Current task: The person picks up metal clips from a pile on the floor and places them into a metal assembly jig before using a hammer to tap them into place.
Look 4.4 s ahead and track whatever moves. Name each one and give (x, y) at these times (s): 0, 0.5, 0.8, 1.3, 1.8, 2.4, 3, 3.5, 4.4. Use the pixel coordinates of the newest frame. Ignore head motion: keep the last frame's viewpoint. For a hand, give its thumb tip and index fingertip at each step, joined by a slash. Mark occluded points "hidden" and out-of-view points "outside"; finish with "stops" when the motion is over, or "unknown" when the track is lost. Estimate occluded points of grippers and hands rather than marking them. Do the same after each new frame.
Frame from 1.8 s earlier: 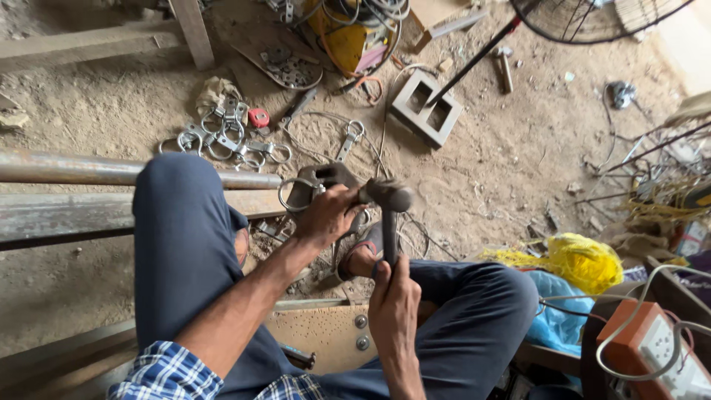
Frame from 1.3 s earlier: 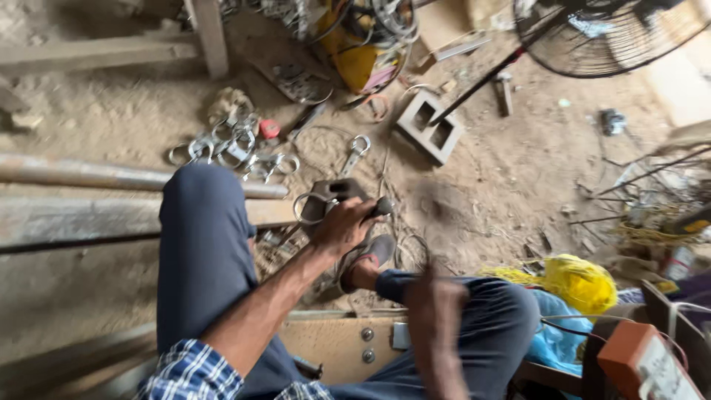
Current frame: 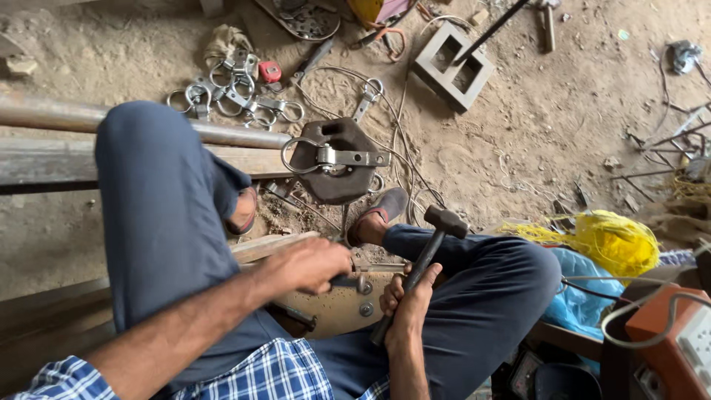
black-handled hammer: (422, 260) (419, 255) (422, 255) (422, 256) (420, 258) (422, 256) (423, 257) (420, 254) (428, 173)
flared steel chisel: (348, 282) (337, 312) (321, 307) stops
dark steel chisel: (292, 314) (292, 314) (298, 314) (310, 291) (337, 133) (348, 137) (351, 137) (359, 134) (367, 146)
left hand: (324, 281)/(332, 276) (331, 294)/(341, 292) (298, 296)/(302, 287) (294, 285)/(302, 286) (346, 139)/(346, 129) (359, 143)/(356, 137) (361, 143)/(358, 139) (370, 144)/(371, 140) (375, 156)/(375, 147)
right hand: (439, 265)/(404, 270) (433, 264)/(399, 271) (437, 263)/(401, 271) (442, 265)/(403, 268) (440, 268)/(400, 271) (443, 267)/(402, 271) (442, 268)/(402, 271) (438, 265)/(400, 270) (422, 212)/(418, 229)

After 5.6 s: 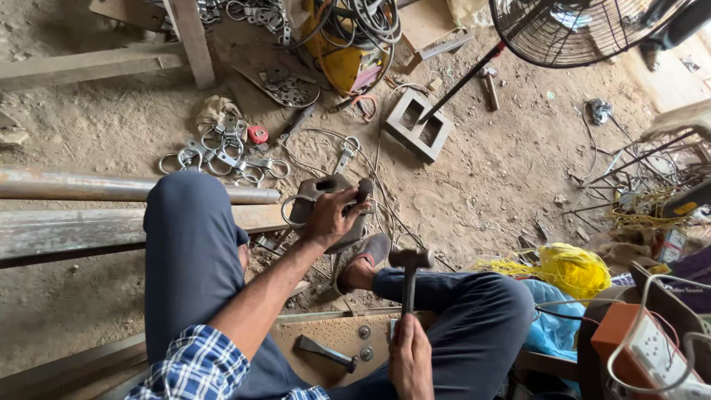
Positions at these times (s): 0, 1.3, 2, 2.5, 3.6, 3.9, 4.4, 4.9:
black-handled hammer: (409, 289) (420, 272) (423, 284) (420, 245) (400, 284) (410, 287) (414, 285) (411, 219)
dark steel chisel: (359, 194) (357, 189) (350, 186) (358, 189) (348, 178) (341, 190) (349, 195) (360, 200)
left hand: (367, 205)/(364, 196) (365, 198)/(364, 196) (365, 195)/(361, 189) (367, 199)/(362, 190) (359, 187)/(355, 192) (354, 199)/(354, 197) (365, 205)/(361, 199) (366, 210)/(362, 198)
right hand: (411, 315)/(395, 332) (412, 297)/(402, 315) (420, 305)/(406, 323) (412, 261)/(403, 274) (401, 303)/(391, 320) (408, 299)/(397, 318) (414, 294)/(402, 312) (409, 244)/(410, 259)

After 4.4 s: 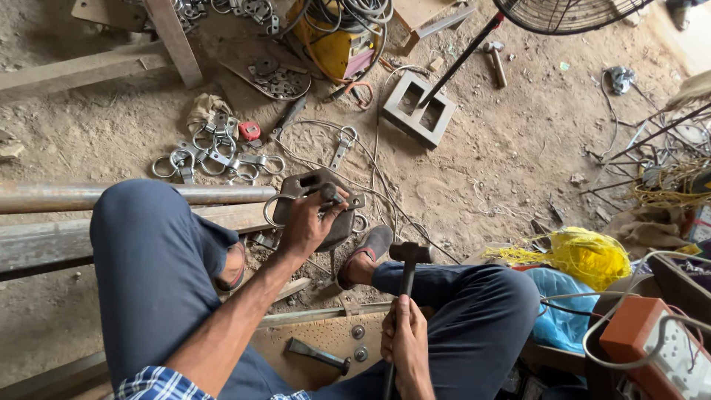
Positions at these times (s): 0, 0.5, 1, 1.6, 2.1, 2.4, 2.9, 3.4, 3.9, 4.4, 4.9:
black-handled hammer: (405, 286) (390, 220) (374, 223) (387, 251) (422, 193) (377, 271) (407, 291) (421, 291) (414, 287) (412, 295) (406, 294)
dark steel chisel: (330, 194) (344, 199) (344, 200) (338, 199) (340, 192) (331, 189) (328, 196) (340, 362) (346, 350) stops
left hand: (347, 205)/(344, 198) (350, 209)/(348, 196) (352, 210)/(349, 195) (345, 203)/(341, 188) (343, 200)/(343, 189) (342, 199)/(339, 192) (336, 211)/(334, 216) (340, 328)/(341, 335) (360, 310)/(360, 307) (283, 159)/(300, 167) (305, 176)/(317, 181)
right hand: (405, 296)/(393, 316) (388, 248)/(391, 263) (372, 248)/(376, 258) (378, 278)/(384, 286) (396, 230)/(395, 234) (380, 294)/(376, 310) (410, 298)/(392, 309) (420, 300)/(402, 310) (406, 295)/(395, 310) (394, 295)/(393, 302) (388, 294)/(386, 299)

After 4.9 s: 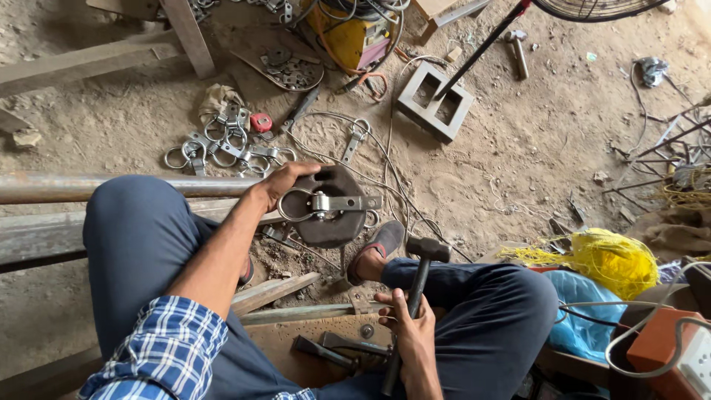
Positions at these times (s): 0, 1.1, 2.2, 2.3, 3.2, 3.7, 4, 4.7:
black-handled hammer: (417, 291) (412, 286) (399, 292) (401, 292) (401, 291) (393, 248) (371, 217) (372, 228)
left hand: (318, 167)/(330, 173) (265, 183)/(299, 175) (282, 206)/(295, 208) (288, 207)/(301, 205) (355, 169)/(344, 135) (323, 182)/(322, 158) (319, 190)/(320, 163) (317, 191)/(318, 163)
right hand: (398, 291)/(395, 295) (395, 285)/(390, 291) (386, 291)/(381, 295) (387, 291)/(382, 295) (386, 292)/(385, 307) (388, 272)/(390, 277) (367, 244)/(381, 242) (369, 253)/(381, 253)

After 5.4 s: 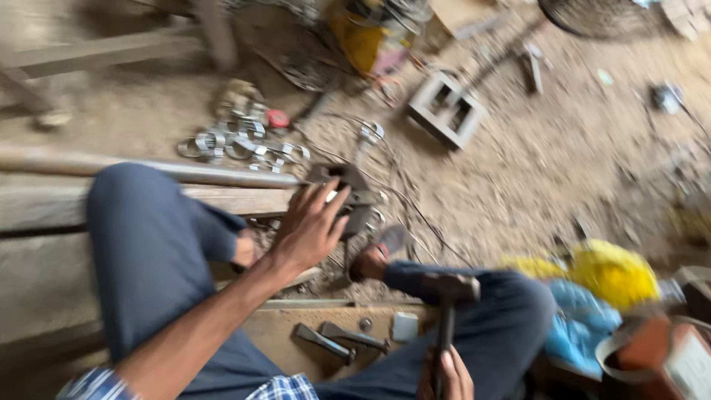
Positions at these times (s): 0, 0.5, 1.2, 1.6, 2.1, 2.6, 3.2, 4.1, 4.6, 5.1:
black-handled hammer: (447, 323) outside hidden hidden hidden hidden hidden hidden hidden hidden
small grey square plate: (405, 327) (405, 327) (405, 302) (368, 238) (317, 173) (285, 168) (283, 164) (280, 159) (274, 175) (322, 194)
thin yellowish metal strip: hidden hidden hidden hidden (413, 206) (429, 208) (412, 201) (423, 222) (409, 212) (387, 199)
left hand: (342, 219)/(341, 192) (408, 310)/(409, 288) (401, 304)/(416, 292) (365, 252)/(370, 233) (323, 181)/(322, 167) (301, 159)/(290, 166) (267, 155)/(284, 166) (272, 144)/(294, 145) (295, 173)/(285, 172) (335, 209)/(328, 166)
right hand: (452, 346)/(435, 340) outside (508, 391)/(516, 377) (386, 264)/(390, 243) (417, 225)/(410, 223) (407, 211)/(403, 217) (375, 218)/(388, 210) (390, 218)/(401, 216) (378, 221)/(395, 216) (392, 217)/(394, 213)

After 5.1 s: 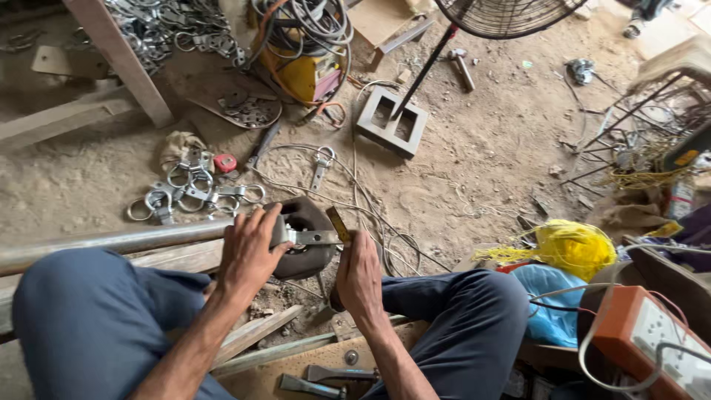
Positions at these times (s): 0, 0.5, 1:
thin yellowish metal strip: (339, 226) (325, 234) (324, 237)
left hand: (291, 247)/(274, 205) (285, 259)/(274, 225) (279, 256)/(270, 225)
right hand: (347, 243)/(349, 237) (321, 253)/(332, 230) (316, 265)/(331, 226)

